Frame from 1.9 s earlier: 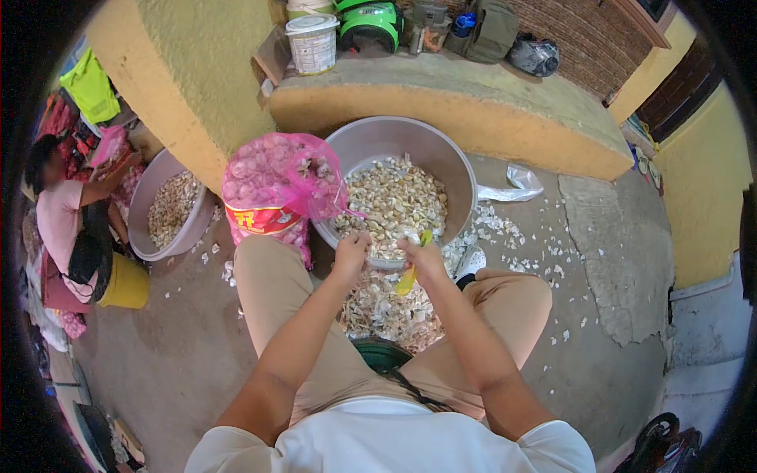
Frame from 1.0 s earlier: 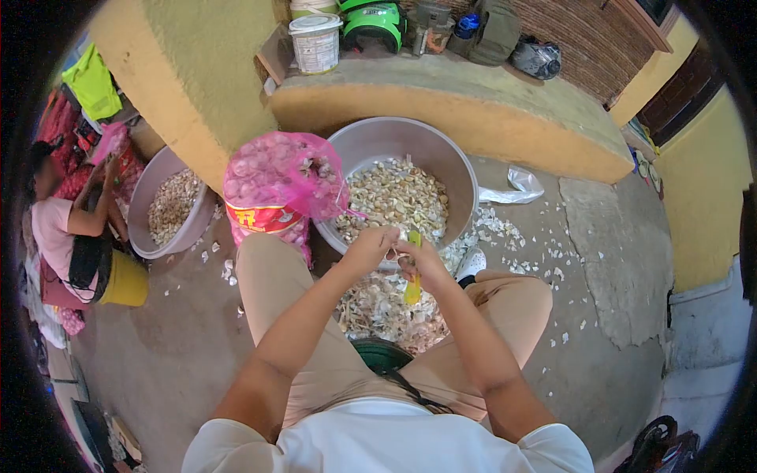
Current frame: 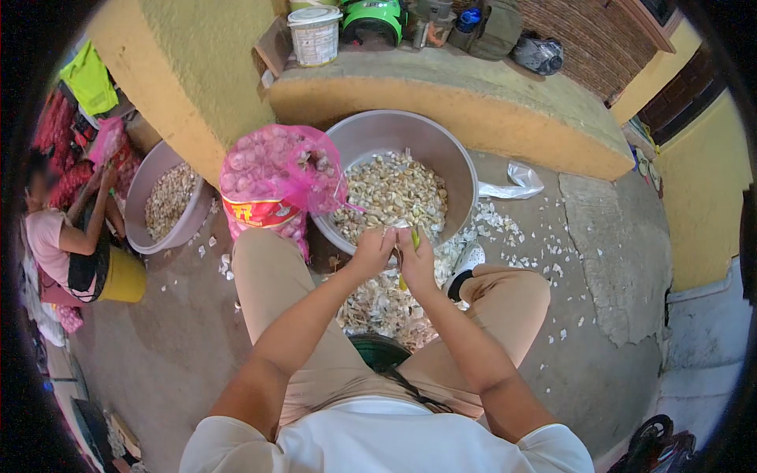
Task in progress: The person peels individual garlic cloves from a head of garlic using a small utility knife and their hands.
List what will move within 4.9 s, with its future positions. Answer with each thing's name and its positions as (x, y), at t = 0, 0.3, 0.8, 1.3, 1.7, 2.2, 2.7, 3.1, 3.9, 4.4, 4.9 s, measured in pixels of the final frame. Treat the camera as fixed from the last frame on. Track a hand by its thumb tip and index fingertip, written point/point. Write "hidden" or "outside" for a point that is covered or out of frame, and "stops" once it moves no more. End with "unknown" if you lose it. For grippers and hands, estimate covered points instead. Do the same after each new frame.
partial garlic head: (396, 233) (398, 239) (408, 240) (417, 239) (397, 243) (395, 238) (392, 240) (402, 232) (412, 235) (402, 239) (401, 240)
left hand: (396, 230)/(395, 242) (392, 227)/(393, 249) (381, 222)/(387, 242) (388, 281)/(387, 269) (396, 232)/(395, 244) (396, 231)/(394, 244) (385, 222)/(394, 238) (390, 223)/(394, 226) (369, 252)/(363, 245) (402, 236)/(404, 241) (398, 233)/(406, 240)
right hand: (403, 231)/(400, 234) (410, 230)/(402, 239) (422, 219)/(411, 233) (426, 218)/(420, 234) (394, 243)/(403, 243) (390, 244)/(408, 239) (394, 239)/(398, 236) (402, 232)/(407, 225) (408, 232)/(412, 233) (396, 243)/(405, 237) (399, 243)/(403, 233)

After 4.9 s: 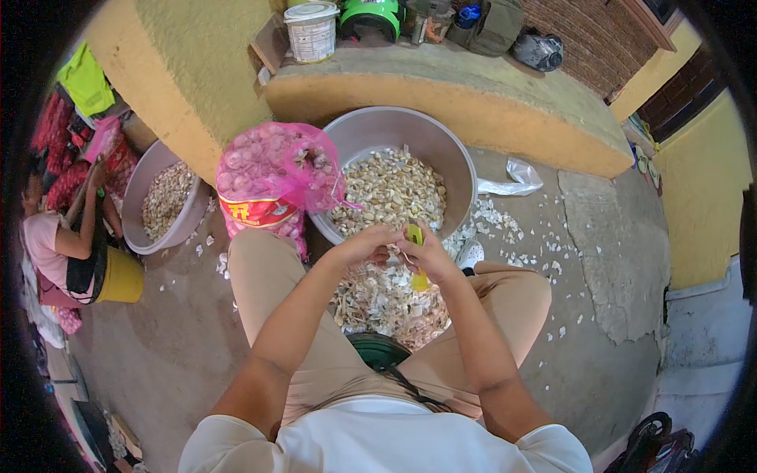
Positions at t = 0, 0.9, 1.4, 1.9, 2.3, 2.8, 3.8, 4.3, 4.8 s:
partial garlic head: (400, 240) (415, 229) (400, 237) (400, 236) (397, 236) (377, 216) (392, 238) (395, 240) (395, 230)
left hand: (397, 233)/(404, 239) (372, 207)/(376, 223) (398, 231)/(402, 236) (399, 226)/(407, 236) (396, 223)/(401, 235) (383, 213)/(384, 214) (393, 240)/(390, 242) (392, 243)/(392, 248) (386, 236)/(390, 224)
right hand: (397, 243)/(401, 233) (415, 224)/(416, 219) (397, 237)/(401, 233) (398, 234)/(402, 228) (399, 235)/(401, 232) (403, 248)/(410, 234) (398, 234)/(398, 231) (401, 232)/(397, 233) (408, 222)/(407, 232)

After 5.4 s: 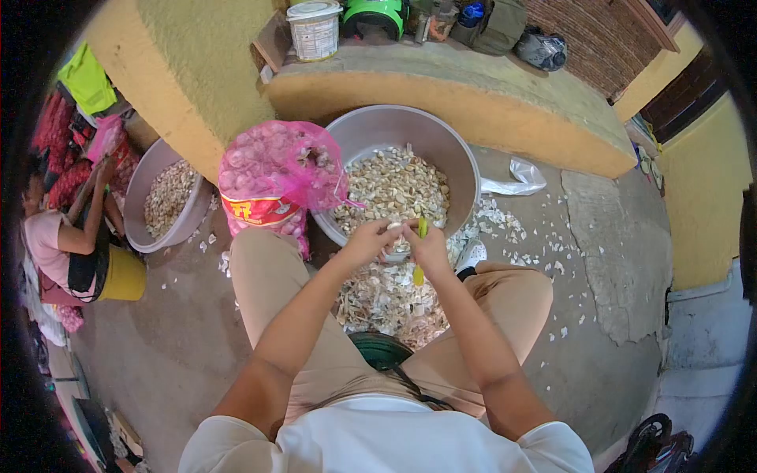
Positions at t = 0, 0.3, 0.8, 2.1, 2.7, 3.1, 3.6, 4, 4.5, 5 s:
yellow-green utility knife: (420, 250) (419, 248) (418, 245) (417, 259) (429, 223) (405, 216) (383, 210) (381, 209) (379, 210) (396, 214)
partial garlic head: (396, 228) (400, 235) (397, 240) (389, 248) hidden hidden hidden hidden hidden hidden
whole white garlic head: hidden hidden hidden hidden hidden hidden hidden hidden (322, 156) (366, 184)
left hand: (398, 230)/(394, 239) (399, 231)/(395, 246) (397, 248)/(393, 244) (390, 267)/(379, 261) (322, 217)/(315, 216) (320, 175)/(322, 172) (303, 154)/(301, 154) (310, 155)/(304, 154) (324, 162)/(320, 154) (366, 171)/(375, 169)
right hand: (405, 227)/(406, 225) (405, 226)/(403, 230) (399, 234)/(402, 240) (394, 248)/(396, 253) (409, 215)/(411, 212) (393, 218)/(398, 214) (378, 211)/(378, 205) (373, 211)/(373, 205) (370, 212)/(372, 208) (381, 180)/(378, 179)

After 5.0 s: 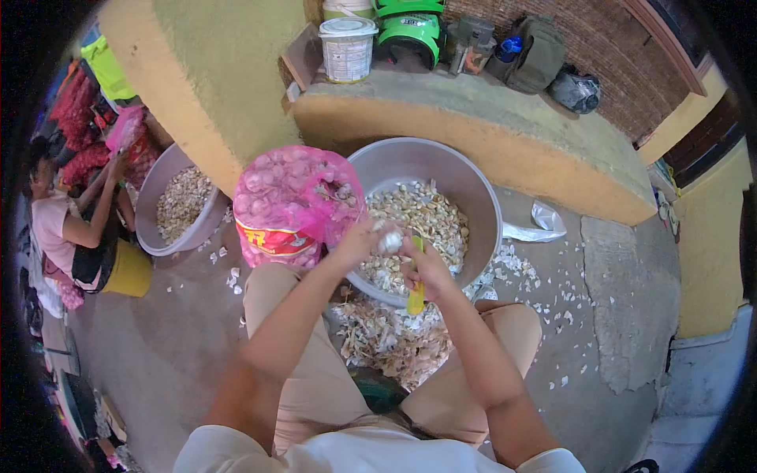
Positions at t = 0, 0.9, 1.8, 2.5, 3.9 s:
yellow-green utility knife: (416, 277) (429, 344) (403, 351) (408, 353) (401, 363)
whole white garlic head: (388, 240) (410, 314) (386, 331) (388, 338) (375, 350)
left hand: (390, 227)/(399, 224) (405, 328)/(403, 293) (380, 313)/(397, 308) (378, 321)/(398, 318) (386, 335)/(393, 346)
right hand: (405, 240)/(401, 235) (406, 327)/(416, 299) (397, 363)/(406, 333) (396, 362)/(399, 333) (392, 371)/(383, 350)

